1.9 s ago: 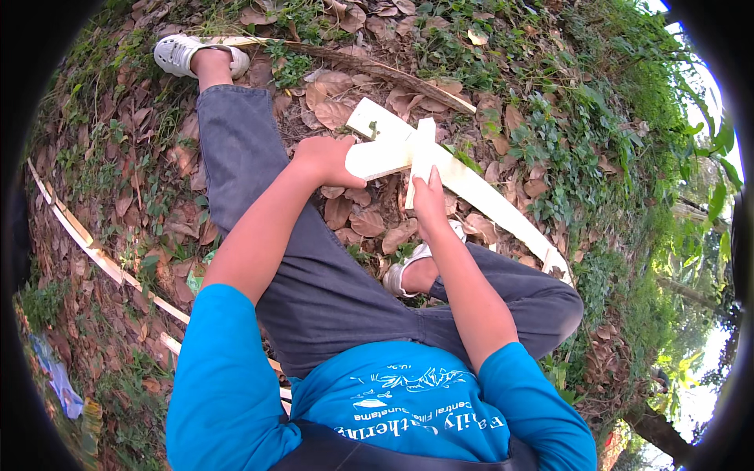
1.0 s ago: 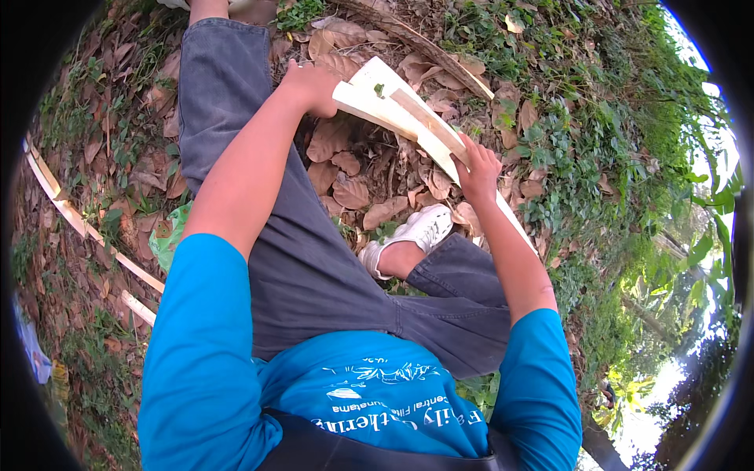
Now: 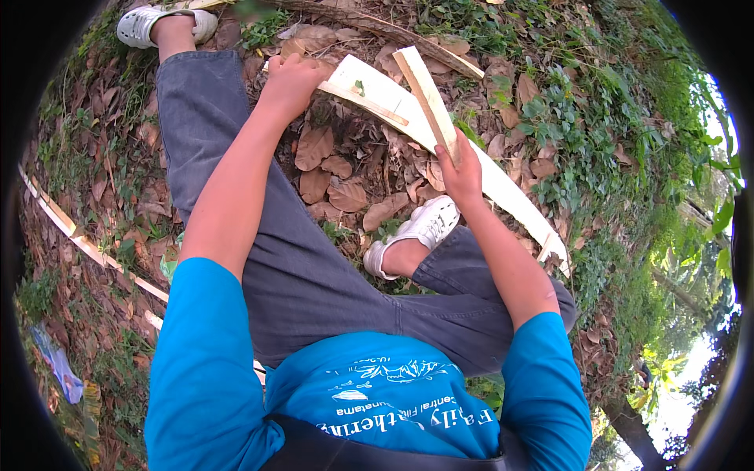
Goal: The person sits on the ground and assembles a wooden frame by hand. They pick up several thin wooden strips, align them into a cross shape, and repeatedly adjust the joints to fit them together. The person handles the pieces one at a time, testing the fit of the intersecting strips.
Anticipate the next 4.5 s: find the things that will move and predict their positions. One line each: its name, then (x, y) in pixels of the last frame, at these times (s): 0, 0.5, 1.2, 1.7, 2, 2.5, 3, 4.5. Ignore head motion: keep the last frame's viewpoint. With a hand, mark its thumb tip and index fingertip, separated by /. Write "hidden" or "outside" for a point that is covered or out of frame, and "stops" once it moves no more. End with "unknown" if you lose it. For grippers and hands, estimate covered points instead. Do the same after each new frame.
short wide wooden board: (342, 92) (334, 84) (337, 91) (341, 92) (342, 91) (342, 105) (356, 117) (360, 126)
thick square wooden stick: (430, 102) (420, 109) (419, 111) (431, 122) (469, 109) (446, 128) (425, 127) (531, 96)
left hand: (301, 84)/(323, 74) (298, 81)/(315, 72) (311, 78)/(324, 73) (313, 78)/(324, 74) (313, 80)/(322, 73) (310, 117)/(346, 92) (331, 150)/(342, 91) (350, 164)/(342, 100)
right hand: (438, 148)/(453, 128) (438, 150)/(451, 129) (441, 151)/(452, 128) (448, 157)/(462, 138) (469, 150)/(484, 136) (439, 167)/(444, 158) (427, 159)/(435, 151) (493, 143)/(520, 132)

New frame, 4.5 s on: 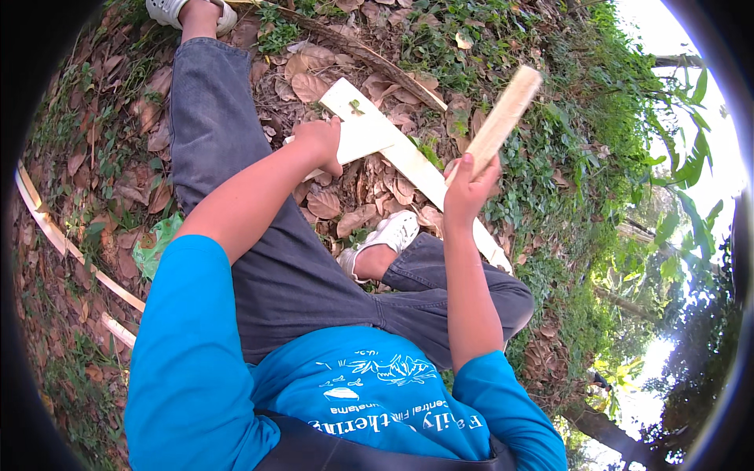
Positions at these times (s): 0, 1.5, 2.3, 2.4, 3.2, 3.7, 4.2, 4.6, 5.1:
short wide wooden board: (348, 140) (343, 140) (348, 144) (350, 144) (351, 143) (352, 118) (363, 114) (360, 100) (357, 88)
thick square wooden stick: (496, 125) (417, 155) (495, 136) (496, 140) (464, 142) (412, 144) hidden hidden hidden
left hand: (335, 173)/(333, 116) (323, 169)/(342, 114) (337, 174)/(338, 120) (339, 175)/(339, 121) (351, 162)/(347, 139) (324, 142)/(343, 147) (332, 153)/(342, 92) (341, 137)/(346, 81) (337, 128)/(340, 72)
right hand: (465, 159)/(484, 152) (410, 186)/(416, 180) (465, 153)/(484, 149) (448, 154)/(469, 152) (464, 170)/(457, 161) (429, 180)/(441, 162) (408, 162)/(415, 144) (410, 164)/(413, 153) (407, 167)/(413, 151)

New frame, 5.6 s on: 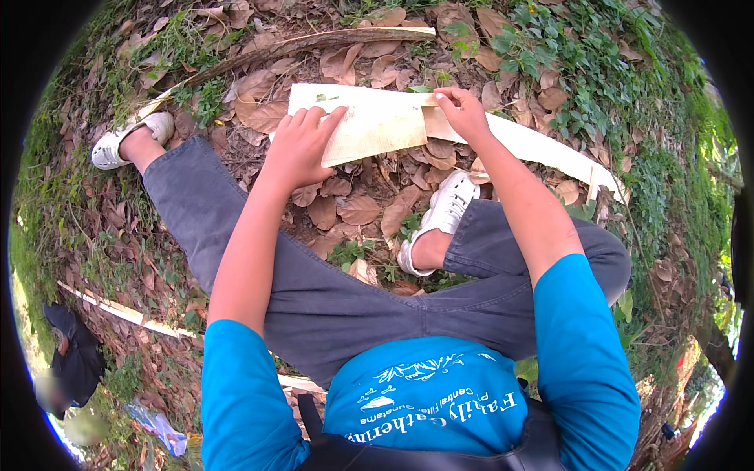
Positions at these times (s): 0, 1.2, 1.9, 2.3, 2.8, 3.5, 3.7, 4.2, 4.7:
short wide wooden board: (353, 133) (381, 115) (378, 114) (354, 130) stops
left hand: (324, 160)/(343, 107) (347, 139)/(371, 88) (353, 137)/(360, 95) (326, 150)/(343, 102) (314, 150)/(316, 107) (310, 151)/(315, 106) (305, 152)/(316, 103) stops
right hand: (435, 100)/(433, 92) (436, 104)/(437, 101) (433, 103)/(430, 98) (417, 127)/(416, 121) (419, 133)/(413, 128) (414, 135)/(409, 128) (409, 138)/(406, 128) stops

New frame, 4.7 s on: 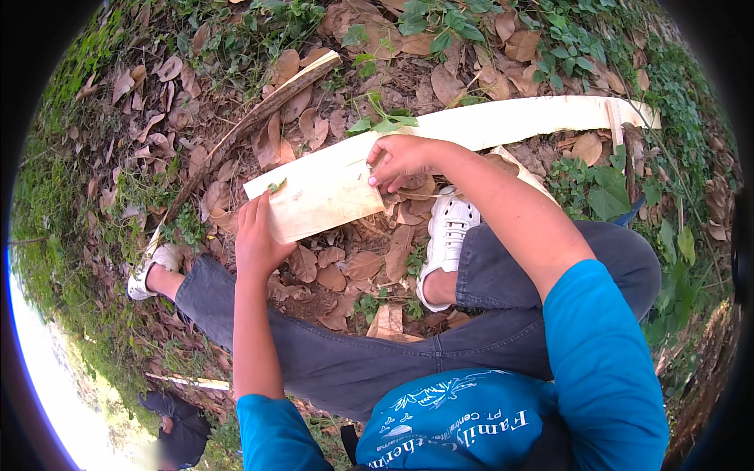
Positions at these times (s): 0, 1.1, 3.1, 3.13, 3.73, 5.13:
short wide wooden board: (318, 204) (315, 194) (320, 186) (323, 185) (319, 180) (317, 192)
thick square wooden stick: (524, 174) (524, 174) (487, 182) (447, 189) (390, 186) (407, 185)
left hand: (287, 239)/(267, 190) (310, 212)/(304, 166) (319, 204)/(312, 156) (320, 203)/(313, 155) (321, 195)/(316, 148) (324, 200)/(306, 156)
right hand: (371, 183)/(372, 165) (432, 142)/(440, 124) (488, 228)/(507, 196) (455, 228)/(475, 200) (405, 217)/(419, 191) (408, 214)/(419, 203)

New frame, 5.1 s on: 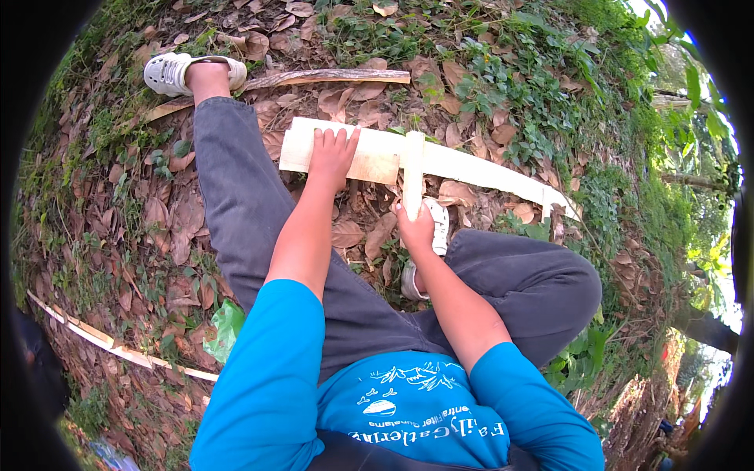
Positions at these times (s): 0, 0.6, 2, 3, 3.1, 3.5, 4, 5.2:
short wide wooden board: (342, 158) (339, 161) (338, 156) (339, 168) (338, 169) (359, 152) (383, 154) (389, 153)
thick square wooden stick: (413, 179) (420, 148) (454, 136) (410, 174) (408, 173) (419, 172) (418, 157) (423, 159)
left hand: (338, 170)/(356, 126) (331, 170)/(347, 137) (328, 173)/(344, 130) (311, 182)/(319, 141) (309, 182)/(319, 142) (353, 182)/(329, 150) (389, 166)/(362, 162) (400, 168)/(369, 162)
right hand: (399, 205)/(407, 203) (408, 184)/(418, 175) (418, 170)/(438, 155) (399, 196)/(400, 196) (398, 194)/(398, 196) (405, 191)/(405, 192) (402, 177)/(405, 172) (412, 178)/(414, 174)

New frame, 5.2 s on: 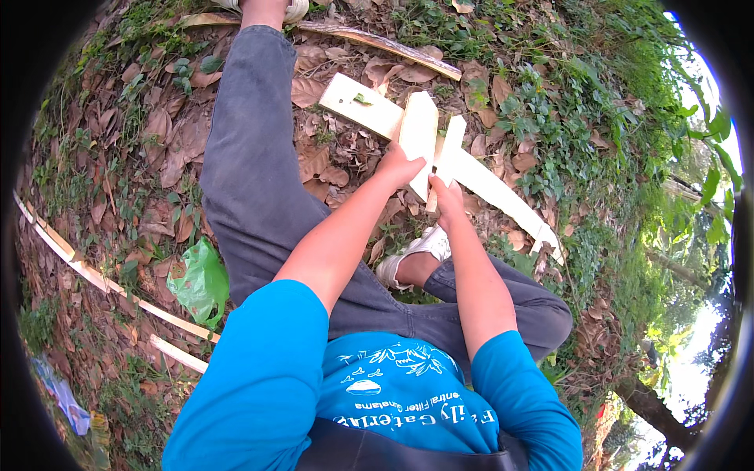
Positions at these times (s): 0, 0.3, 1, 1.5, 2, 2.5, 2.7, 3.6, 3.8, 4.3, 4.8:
short wide wooden board: (417, 141) (411, 147) (376, 157) (378, 149) (380, 146) (386, 150) (390, 152) (395, 156) (392, 151) (390, 143) (386, 142)
thick square wooden stick: (447, 159) (443, 158) (413, 147) (524, 83) (570, 86) (584, 95) (444, 127) (440, 132) (548, 61) (578, 84) (548, 89)
left hand: (424, 159)/(394, 143) (414, 165)/(394, 139) (369, 142)/(351, 154) (365, 139)/(349, 155) (366, 137)/(350, 155) (371, 138)/(354, 154) (376, 138)/(357, 151) (382, 136)/(365, 152) (375, 138)/(358, 154) (376, 126)/(355, 138) (378, 123)/(356, 131)
right hand: (430, 174)/(431, 171) (425, 176)/(428, 174) (399, 174)/(413, 163) (481, 119)/(506, 106) (516, 104)/(556, 102) (533, 103)/(568, 105) (442, 145)/(457, 131) (435, 162)/(450, 151) (499, 105)/(516, 101) (532, 119)/(536, 117) (505, 133)/(514, 128)

